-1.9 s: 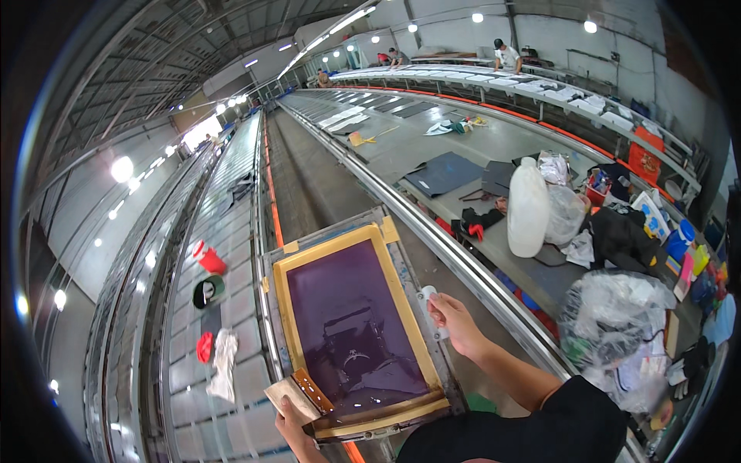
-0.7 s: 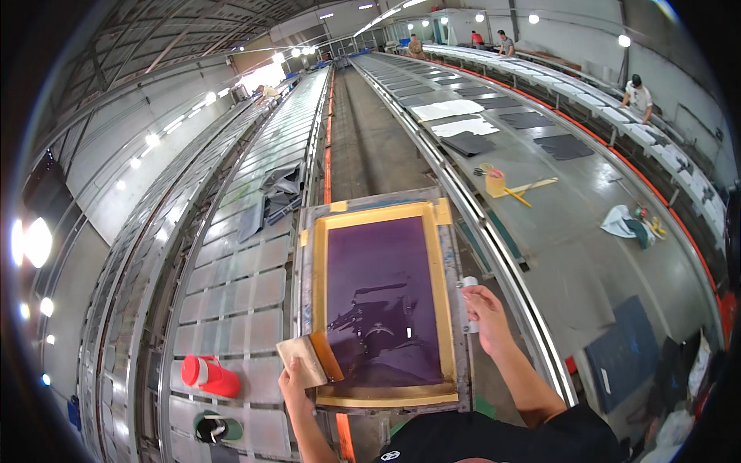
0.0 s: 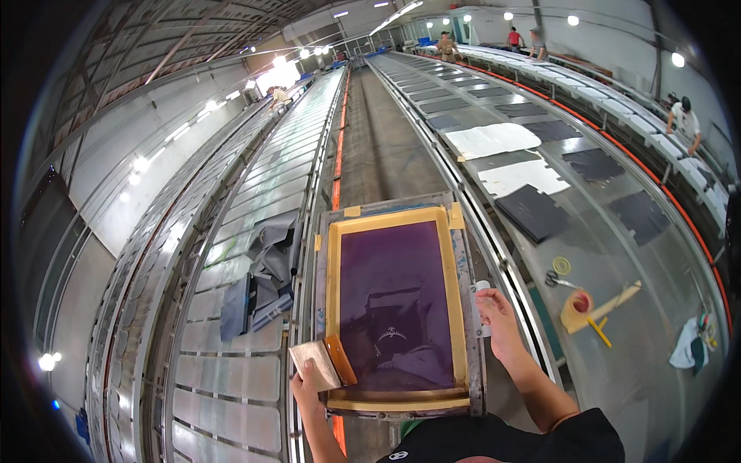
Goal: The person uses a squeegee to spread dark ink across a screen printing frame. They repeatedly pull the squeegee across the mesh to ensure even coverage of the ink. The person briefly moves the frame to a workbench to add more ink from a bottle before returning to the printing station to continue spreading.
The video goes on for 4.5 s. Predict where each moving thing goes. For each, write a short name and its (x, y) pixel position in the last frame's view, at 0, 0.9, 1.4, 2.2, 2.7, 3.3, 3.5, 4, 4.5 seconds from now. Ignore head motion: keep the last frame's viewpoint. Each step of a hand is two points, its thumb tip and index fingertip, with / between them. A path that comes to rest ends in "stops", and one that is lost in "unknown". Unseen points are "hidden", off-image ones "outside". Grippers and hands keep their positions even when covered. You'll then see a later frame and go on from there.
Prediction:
screen printing frame with purple mesh: (394, 306) (375, 158) (377, 128) (444, 101) (462, 125) stops
wooden squeegee with orange blade: (323, 363) (328, 195) (338, 157) (416, 110) (440, 124) (436, 120) (435, 123) (436, 127) (439, 132)
left hand: (305, 361)/(313, 363) (319, 187)/(322, 195) (331, 150)/(333, 158) (413, 105)/(415, 110) (440, 117)/(441, 126) (434, 119)/(435, 120) (433, 124)/(432, 123) (431, 127)/(435, 126) (438, 129)/(442, 132)
right hand: (477, 300)/(477, 297) (413, 150)/(413, 151) (405, 118)/(405, 119) (464, 106)/(470, 107) (480, 133)/(483, 135) (477, 135)/(480, 139) stops

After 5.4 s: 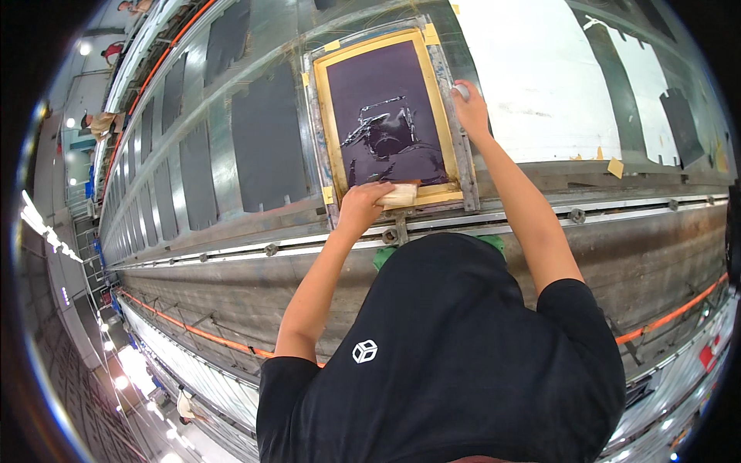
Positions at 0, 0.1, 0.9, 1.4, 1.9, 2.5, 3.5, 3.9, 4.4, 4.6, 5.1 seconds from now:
screen printing frame with purple mesh: (384, 117) (385, 118) (381, 123) (386, 121) (376, 126) (379, 123) (379, 122) (375, 119) (357, 120) stops
wooden squeegee with orange blade: (394, 194) (387, 199) (359, 147) (374, 176) (406, 198) (411, 161) (396, 203) (391, 181) (379, 110) (393, 161) (383, 119)
left hand: (377, 205)/(392, 186) (369, 217)/(383, 195) (362, 174)/(368, 150) (371, 189)/(366, 180) (392, 210)/(403, 194) (415, 173)/(407, 170) (382, 208)/(390, 192) (380, 188)/(381, 173) (367, 121)/(366, 109) (375, 171)/(385, 155) (366, 134)/(371, 116)
right hand: (451, 89)/(456, 82) (450, 91)/(455, 83) (454, 89)/(457, 79) (463, 88)/(461, 84) (457, 83)/(455, 77) (456, 85)/(455, 80) (460, 86)/(458, 82) (459, 94)/(462, 83) (398, 108)/(395, 97) (420, 171)/(409, 151) (409, 123)/(399, 109)

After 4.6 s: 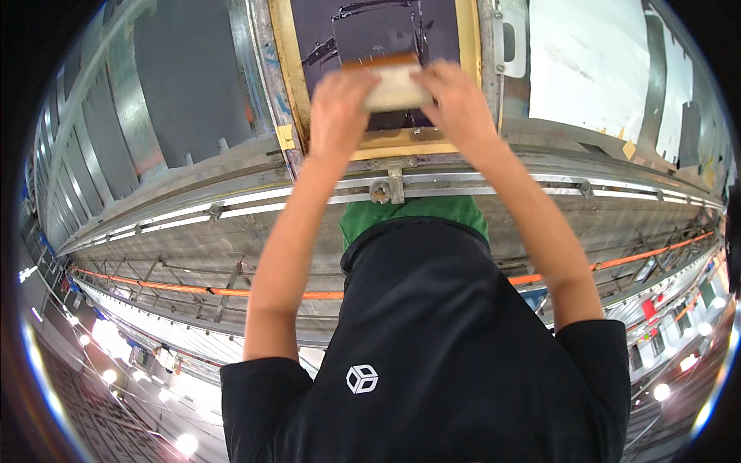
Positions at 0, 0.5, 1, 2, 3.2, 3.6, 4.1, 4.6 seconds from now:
screen printing frame with purple mesh: (377, 46) (377, 46) (377, 46) (377, 46) (199, 85) (215, 78) stops
wooden squeegee with orange blade: (388, 84) (381, 23) (384, 50) (406, 89) (232, 158) (221, 142) (182, 72) (208, 137)
left hand: (357, 96)/(376, 76) (345, 41)/(360, 16) (347, 65)/(362, 39) (381, 117)/(394, 91) (220, 180)/(216, 163) (210, 157)/(212, 138) (182, 90)/(182, 72) (195, 147)/(198, 132)
right hand: (425, 103)/(415, 75) (424, 36)/(412, 13) (425, 61)/(410, 33) (509, 38)/(518, 26) (295, 17)/(293, 14) (290, 18)/(292, 12) (197, 68)/(193, 49) (235, 141)/(218, 122)

